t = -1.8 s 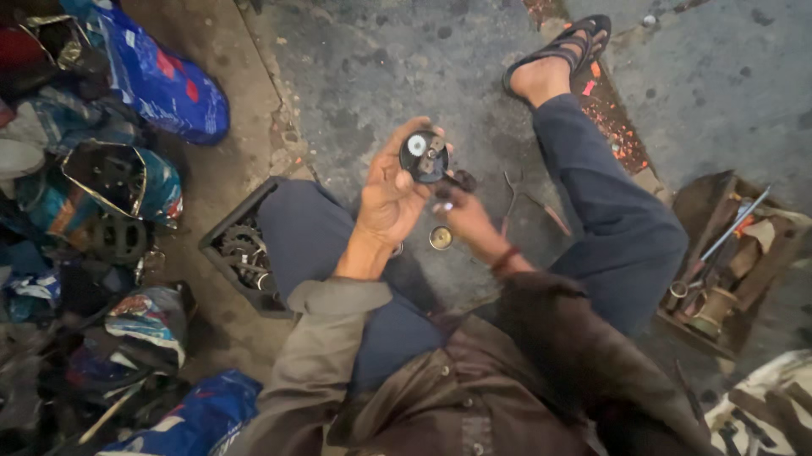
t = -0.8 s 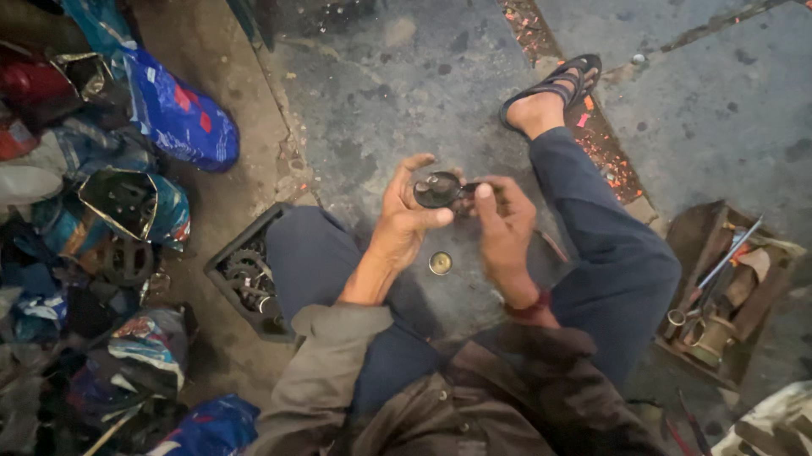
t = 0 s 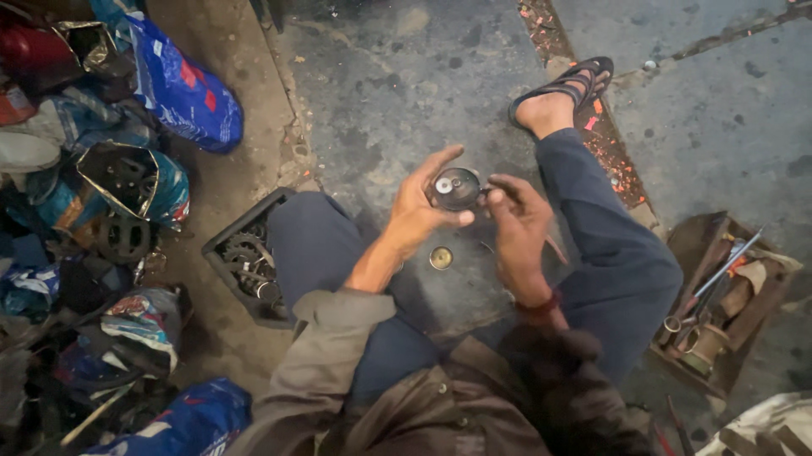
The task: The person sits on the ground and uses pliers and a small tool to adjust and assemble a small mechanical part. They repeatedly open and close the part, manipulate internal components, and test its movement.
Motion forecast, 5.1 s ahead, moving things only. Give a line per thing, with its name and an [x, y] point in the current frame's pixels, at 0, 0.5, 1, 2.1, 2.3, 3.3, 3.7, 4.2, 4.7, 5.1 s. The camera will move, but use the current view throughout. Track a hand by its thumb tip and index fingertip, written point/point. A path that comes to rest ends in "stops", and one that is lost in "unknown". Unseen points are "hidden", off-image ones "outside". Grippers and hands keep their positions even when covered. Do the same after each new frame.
round black geared mechanism: [455, 189] [462, 190] [458, 186] [462, 189] [460, 187] [467, 190] [467, 190] [466, 190] [466, 191] [469, 200]
left hand: [470, 221]/[460, 147] [475, 219]/[459, 147] [469, 210]/[462, 159] [468, 212]/[464, 156] [467, 211]/[464, 157] [472, 210]/[468, 154] [472, 207]/[467, 156] [477, 211]/[467, 153] [476, 220]/[463, 148] [482, 240]/[463, 141]
right hand: [492, 192]/[491, 181] [496, 189]/[493, 185] [491, 185]/[494, 184] [495, 189]/[498, 191] [494, 191]/[494, 194] [500, 187]/[494, 185] [502, 185]/[493, 185] [501, 190]/[495, 185] [500, 197]/[496, 195] [506, 201]/[502, 200]

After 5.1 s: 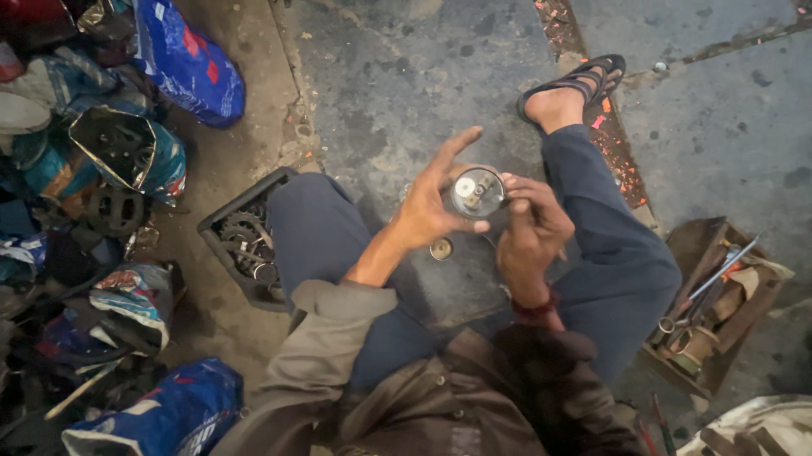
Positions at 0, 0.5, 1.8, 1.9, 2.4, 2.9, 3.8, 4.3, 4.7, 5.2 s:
round black geared mechanism: [477, 191] [475, 196] [486, 188] [485, 189] [483, 191] [483, 191] [475, 191] [468, 191] [484, 194] [498, 198]
left hand: [488, 233]/[474, 130] [489, 238]/[473, 130] [493, 212]/[485, 167] [492, 213]/[484, 169] [492, 220]/[486, 158] [488, 217]/[490, 162] [475, 208]/[485, 158] [448, 196]/[478, 152] [438, 165]/[505, 158] [447, 156]/[524, 158]
right hand: [515, 194]/[511, 193] [513, 201]/[510, 198] [529, 193]/[518, 191] [530, 194]/[518, 192] [529, 193]/[517, 189] [525, 194]/[515, 190] [514, 195]/[507, 192] [511, 245]/[501, 227] [527, 246]/[534, 221] [534, 247]/[549, 203]

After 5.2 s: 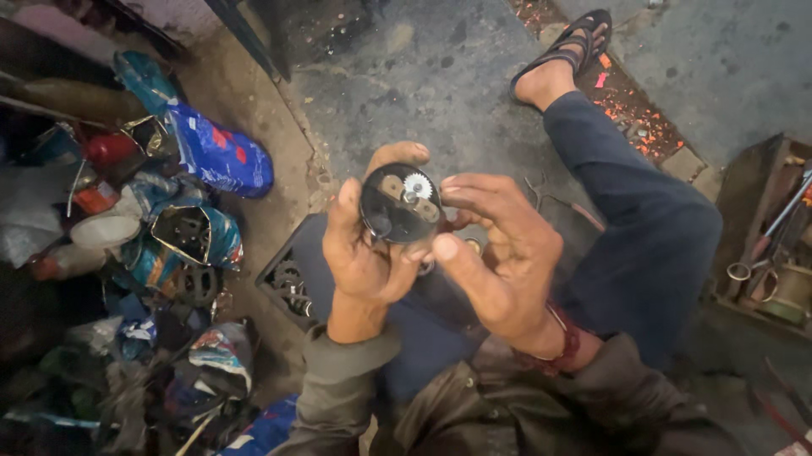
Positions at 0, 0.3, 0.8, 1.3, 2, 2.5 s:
round black geared mechanism: [401, 203] [412, 215] [424, 202] [424, 192] hidden hidden
left hand: [337, 179]/[421, 162] [357, 202]/[428, 171] [380, 189]/[432, 155] [418, 192]/[425, 154] [468, 228]/[455, 208] [458, 202]/[446, 162]
right hand: [443, 238]/[448, 196] [438, 246]/[445, 206] [454, 221]/[453, 202] [520, 185]/[507, 177] [531, 212]/[522, 215] [473, 227]/[468, 228]

